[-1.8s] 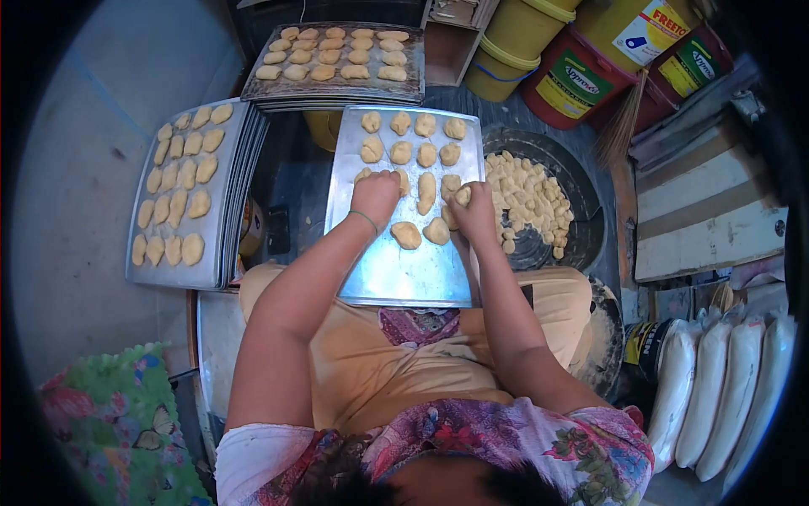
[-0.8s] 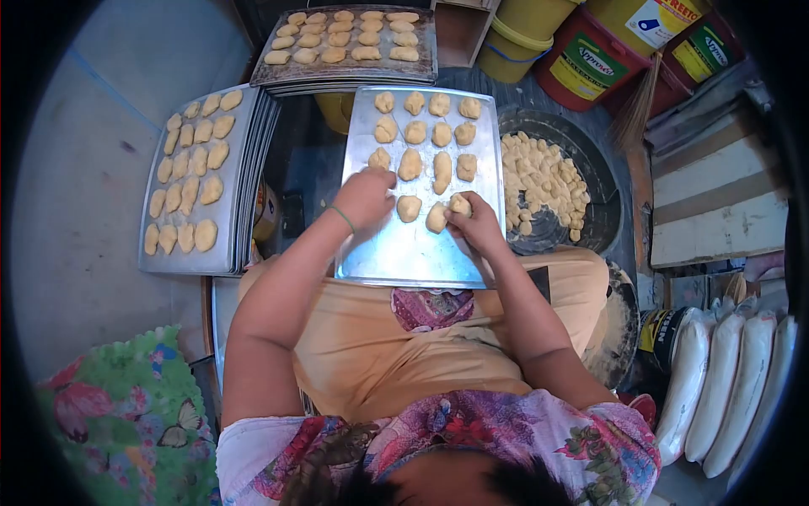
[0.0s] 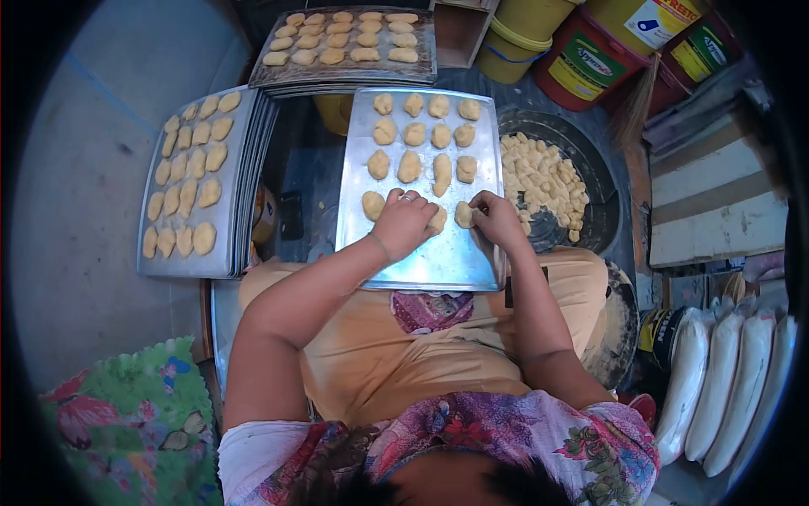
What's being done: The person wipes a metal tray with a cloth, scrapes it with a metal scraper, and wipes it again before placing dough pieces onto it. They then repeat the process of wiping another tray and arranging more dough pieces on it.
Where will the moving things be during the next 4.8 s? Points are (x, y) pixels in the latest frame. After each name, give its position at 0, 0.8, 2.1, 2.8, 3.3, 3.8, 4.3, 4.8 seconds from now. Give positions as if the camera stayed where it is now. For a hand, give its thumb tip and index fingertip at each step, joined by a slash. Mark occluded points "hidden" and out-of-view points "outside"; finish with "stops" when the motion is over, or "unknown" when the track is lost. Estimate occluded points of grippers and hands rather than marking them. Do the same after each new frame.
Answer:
lumpy dough piece: hidden hidden hidden hidden hidden (392, 245) (411, 255) (416, 247)
creased dough piece: hidden hidden hidden hidden (530, 154) (414, 251) (430, 246) (438, 251)
left hand: (434, 228)/(433, 214) (371, 207)/(374, 194) (417, 184)/(421, 152) (439, 216)/(446, 184) (439, 199)/(441, 175) (391, 236)/(388, 232) (407, 265)/(406, 244) (411, 250)/(414, 240)
right hand: (476, 214)/(475, 207) (422, 223)/(417, 205) (527, 168)/(536, 164) (505, 212)/(516, 203) (537, 145)/(528, 139) (407, 262)/(411, 237) (425, 259)/(430, 242) (509, 176)/(517, 166)

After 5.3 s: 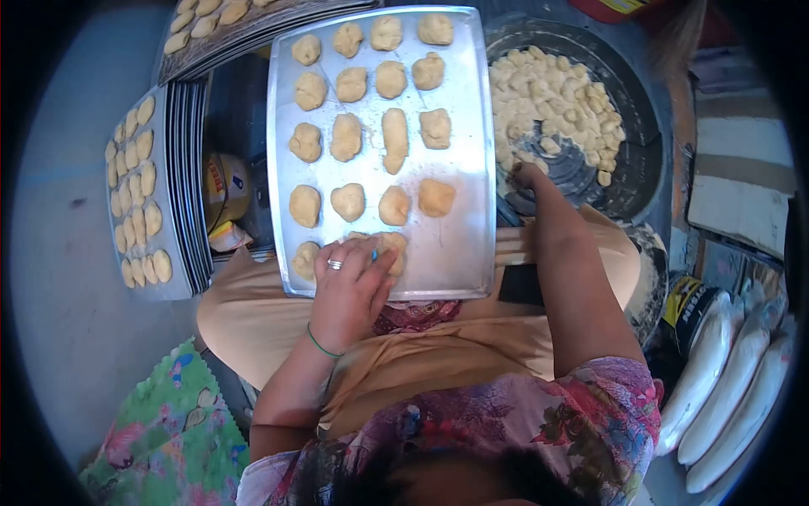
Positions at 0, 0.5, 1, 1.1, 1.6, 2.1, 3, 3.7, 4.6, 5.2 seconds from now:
squarish dough piece: (436, 197) (436, 197) (436, 197) (436, 197) (436, 197) (433, 200) (426, 204) (435, 180) stops
creased dough piece: (393, 250) (395, 251) (406, 262) (407, 257) (397, 258) stops
small oval dough piece: hidden (523, 140) (429, 274) (425, 271) (424, 271) (422, 270) (422, 270) (422, 270) (434, 247) (436, 242)
left hand: (388, 283)/(391, 253) (392, 279)/(394, 257) (405, 280)/(407, 266) (405, 279)/(407, 260) (364, 280)/(355, 244) (316, 261)/(300, 241) (326, 229)/(306, 201) (314, 224)/(289, 194) (365, 262)/(361, 244) (212, 363)/(197, 360)
right hand: (512, 181)/(513, 176) (524, 141)/(525, 138) (427, 275)/(435, 256) (422, 276)/(427, 255) (401, 293)/(395, 261) (436, 249)/(450, 222) (395, 240)/(392, 206) (432, 212)/(435, 175) (432, 263)/(437, 238) (240, 391)/(211, 396)

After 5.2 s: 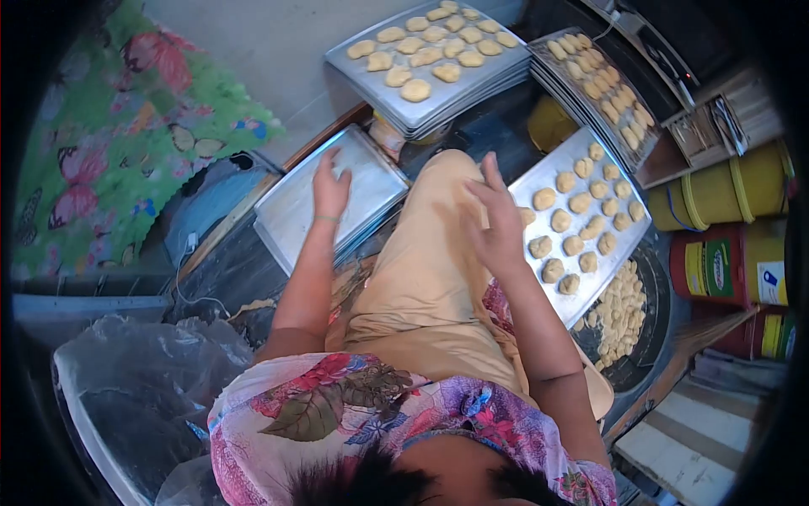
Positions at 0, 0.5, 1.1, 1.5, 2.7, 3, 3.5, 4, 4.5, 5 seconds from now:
empty metal baking tray: (331, 202) (329, 199) (331, 200) (318, 194) (239, 169) (249, 136) (415, 86) (566, 207) (556, 281) (546, 288)
left hand: (351, 167)/(341, 149) (308, 259)/(304, 264) (303, 258)/(305, 265) (276, 243)/(278, 241) (84, 304)/(87, 263) unknown
right hand: (462, 209)/(469, 182) (383, 242)/(365, 215) (382, 240)/(367, 216) (381, 240)/(366, 218) (425, 223)/(445, 178) (510, 292)/(511, 279) (533, 337)/(533, 333) (684, 316)/(672, 296) (659, 308)/(656, 292) (647, 329)/(641, 313)

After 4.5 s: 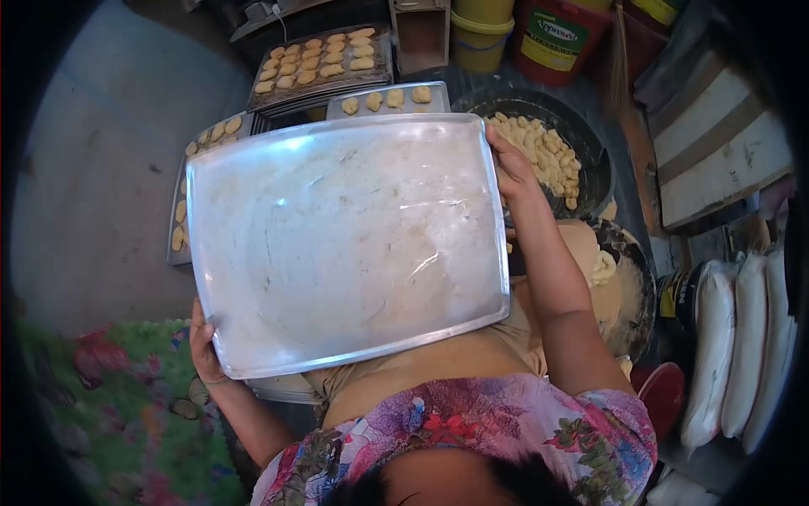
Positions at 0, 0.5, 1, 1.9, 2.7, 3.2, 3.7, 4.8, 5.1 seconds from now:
empty metal baking tray: (348, 240) (364, 247) (365, 247) (364, 247) (360, 199) (370, 196) (423, 166) (607, 205) (561, 201)
yellow dough scrap: hidden hidden hidden hidden hidden hidden hidden (593, 243) (539, 260)
left hand: (206, 322)/(216, 291) (232, 318)/(242, 300) (239, 325)/(250, 310) (242, 331)/(253, 319) (243, 270)/(252, 253) (255, 255)/(264, 240) (301, 215)/(312, 198) (538, 258)/(563, 236) (490, 248)/(528, 241)
right hand: (485, 128)/(467, 124) (489, 156)/(470, 155) (486, 189)/(478, 178) (499, 225)/(494, 222) (519, 190)/(504, 178) (525, 189)/(517, 184) (643, 177)/(633, 178) (674, 194)/(646, 167) (654, 207)/(627, 176)

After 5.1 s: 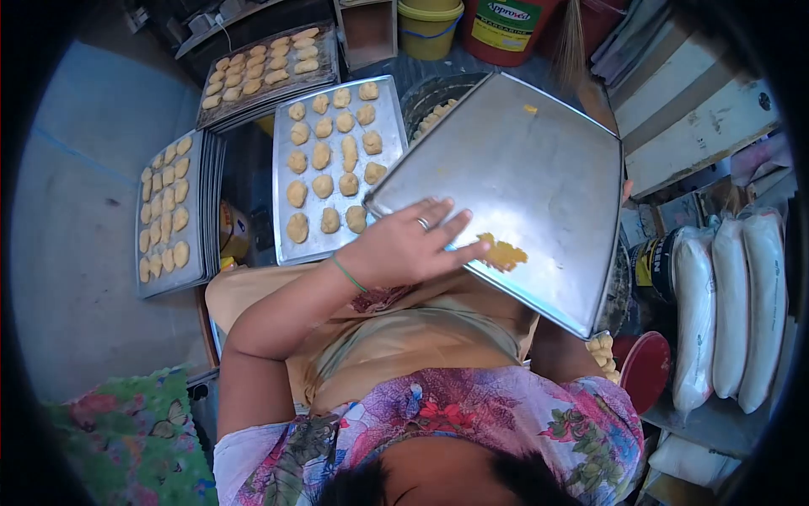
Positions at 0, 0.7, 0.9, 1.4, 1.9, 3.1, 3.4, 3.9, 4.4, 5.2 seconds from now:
empty metal baking tray: (518, 190) (461, 168) (455, 180) (462, 180) (462, 182) (464, 185) (466, 179) (462, 183) (385, 172) (315, 168)
pink patterned cloth: (379, 299) (379, 299) (379, 299) (379, 299) (379, 299) (379, 299) (379, 299) (379, 299) (388, 289) (399, 277)
yellow dough scrap: (501, 253) (436, 228) (431, 235) (425, 239) (424, 247) (524, 114) (605, 99) hidden hidden hidden
left hand: (445, 250)/(485, 239) (386, 188)/(398, 173) (389, 196)/(398, 179) (391, 193)/(397, 175) (394, 195)/(397, 178) (406, 221)/(402, 191) (396, 220)/(392, 192) (398, 216)/(396, 194) (274, 200)/(280, 181) (204, 232)/(211, 207)
right hand: (619, 185)/(589, 155) (579, 176)/(592, 172) (512, 224)/(512, 192) (433, 255)/(414, 228) (432, 259)/(422, 244) (521, 112)/(524, 105) (602, 106)/(609, 98) (600, 138)/(599, 132) (634, 200)/(641, 199) (388, 294)/(384, 288)

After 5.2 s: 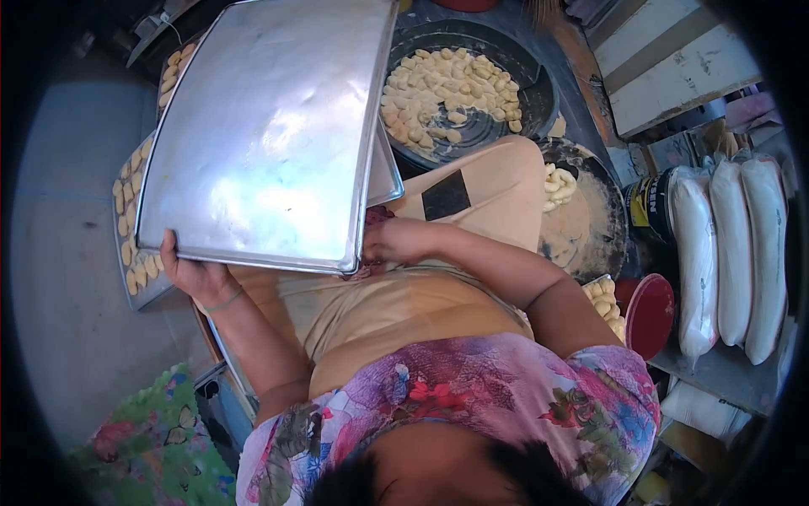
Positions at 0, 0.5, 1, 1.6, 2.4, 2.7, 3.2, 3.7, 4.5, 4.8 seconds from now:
empty metal baking tray: (272, 139) (288, 154) (380, 141) (384, 141) (326, 147) (360, 132) (326, 147) (357, 152) (331, 165) (347, 113)
pink patterned cloth: (374, 240) (393, 255) (375, 242) (485, 118) (475, 48) (304, 81) (450, 35) (380, 221) (452, 63) (518, 92)
left hand: (167, 232)/(172, 204) (181, 238)/(186, 209) (266, 178)/(274, 157) (279, 152)/(287, 140) (190, 229)/(200, 185) (194, 220)/(203, 168) (202, 255)/(207, 203) (216, 172)/(241, 143) (222, 211)/(210, 164) (224, 149)/(212, 110)
right hand: (370, 258)/(366, 253) (418, 234)/(407, 222) (447, 262)/(431, 212) (458, 106)/(458, 86) (474, 20)/(473, 16) (250, 140)/(221, 115) (428, 5)/outside (344, 275)/(317, 252) (445, 44)/(439, 32) (513, 61)/(503, 65)

